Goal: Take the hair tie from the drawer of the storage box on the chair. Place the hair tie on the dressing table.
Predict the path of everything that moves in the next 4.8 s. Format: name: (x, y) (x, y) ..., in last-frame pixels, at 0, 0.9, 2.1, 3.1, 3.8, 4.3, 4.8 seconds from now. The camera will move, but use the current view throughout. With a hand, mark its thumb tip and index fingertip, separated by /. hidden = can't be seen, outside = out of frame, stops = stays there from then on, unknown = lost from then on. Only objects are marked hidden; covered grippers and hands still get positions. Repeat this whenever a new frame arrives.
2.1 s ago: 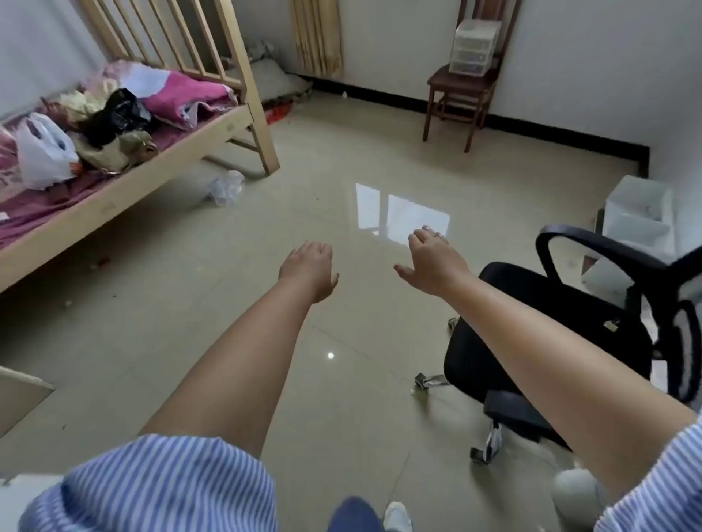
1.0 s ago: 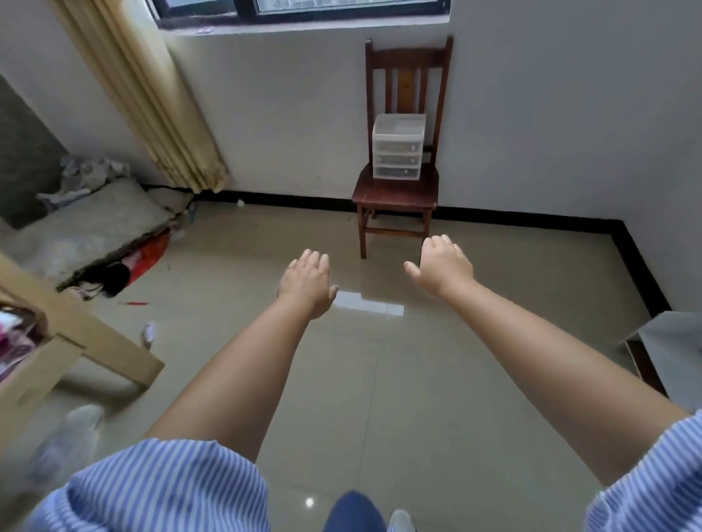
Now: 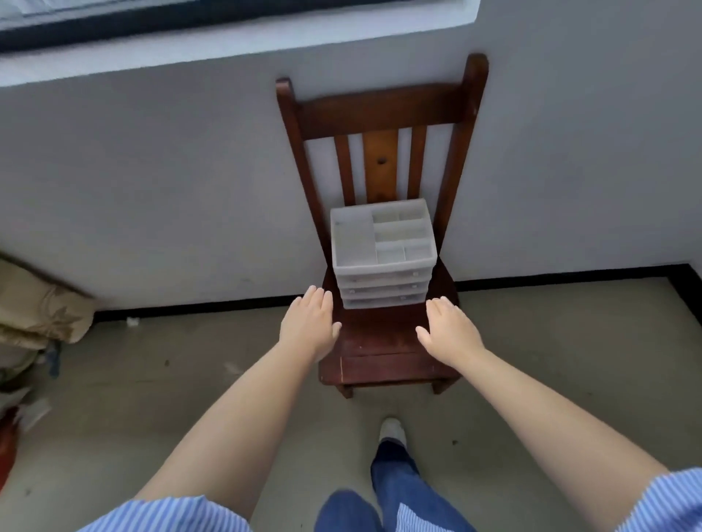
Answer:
small translucent plastic drawer: (384, 299) (390, 297) (389, 318) (384, 285) (405, 289) hidden hidden
grey-white scrunchie: hidden hidden (389, 298) (353, 293) (513, 376) hidden hidden
yellow hair tie: hidden hidden (403, 293) hidden (528, 428) hidden hidden
left hand: (339, 317)/(327, 291) (355, 271)/(351, 260) (376, 314)/(382, 303) (349, 300)/(344, 300) (517, 381)/(512, 373) unknown
right hand: (418, 326)/(429, 315) (383, 293)/(398, 294) (411, 308)/(406, 303) (381, 301)/(378, 295) (542, 441)/(536, 448) unknown

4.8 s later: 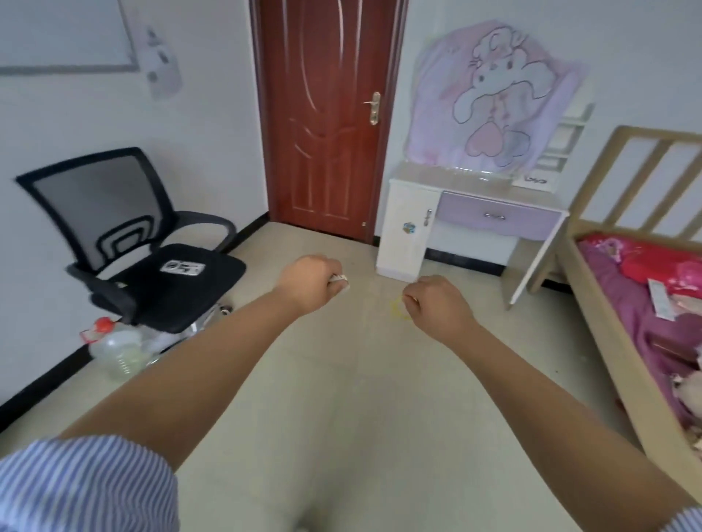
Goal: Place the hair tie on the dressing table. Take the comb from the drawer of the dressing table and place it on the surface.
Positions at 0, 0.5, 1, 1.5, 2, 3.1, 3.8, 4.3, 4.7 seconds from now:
grey-white scrunchie: (340, 282) (434, 181) (447, 162) (425, 165) (416, 174) stops
yellow hair tie: (399, 308) (476, 195) (477, 168) (446, 167) (433, 177) stops
wide wooden drawer with lilac front: (496, 217) (496, 217) (496, 217) (496, 217) (496, 217) (495, 221) (500, 227) (500, 226) (495, 232)
left hand: (344, 277)/(333, 280) (437, 170)/(432, 177) (445, 157)/(444, 159) (424, 161)/(423, 163) (419, 182)/(416, 178) (467, 197)/(459, 192) (469, 197)/(460, 190) (470, 197)/(461, 190) (471, 221)/(475, 218)
right hand: (409, 293)/(410, 302) (483, 181)/(482, 191) (482, 158)/(479, 163) (450, 161)/(449, 164) (432, 182)/(433, 183) (486, 228)/(491, 222) (488, 234)/(492, 230) (487, 233)/(492, 229) (488, 240)/(490, 237)

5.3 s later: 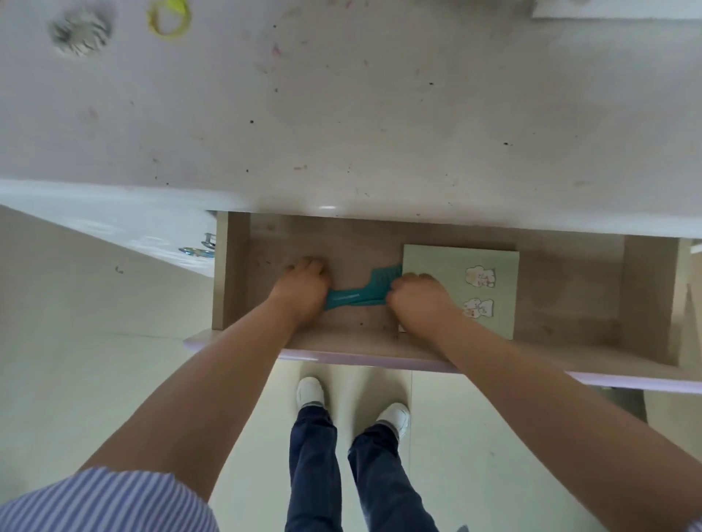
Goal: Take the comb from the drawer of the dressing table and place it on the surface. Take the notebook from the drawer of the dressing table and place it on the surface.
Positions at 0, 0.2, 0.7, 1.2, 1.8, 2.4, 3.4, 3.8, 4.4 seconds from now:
teal wide-tooth comb: (367, 291) (357, 292) (322, 283) (183, 71) (231, 89) (259, 98) stops
teal rat-tail comb: (378, 303) (372, 303) (375, 317) (264, 161) (335, 95) (339, 107) stops
pale green notebook: (461, 291) (461, 291) (461, 291) (461, 291) (461, 291) (483, 292) (508, 266) (523, 119) (498, 106)
left hand: (322, 289)/(319, 274) (328, 304)/(320, 278) (290, 320)/(270, 318) (208, 149)/(190, 132) (238, 177)/(244, 124) (399, 282)/(395, 268) (432, 259)/(430, 236) (400, 144)/(383, 113) (443, 383)/(435, 303)
right hand: (407, 308)/(400, 302) (409, 323)/(406, 307) (387, 303)/(381, 283) (275, 160)/(309, 180) (339, 161)/(331, 119) (532, 304)/(538, 289) (557, 276)/(569, 260) (534, 162)/(531, 154) (529, 437)/(496, 345)

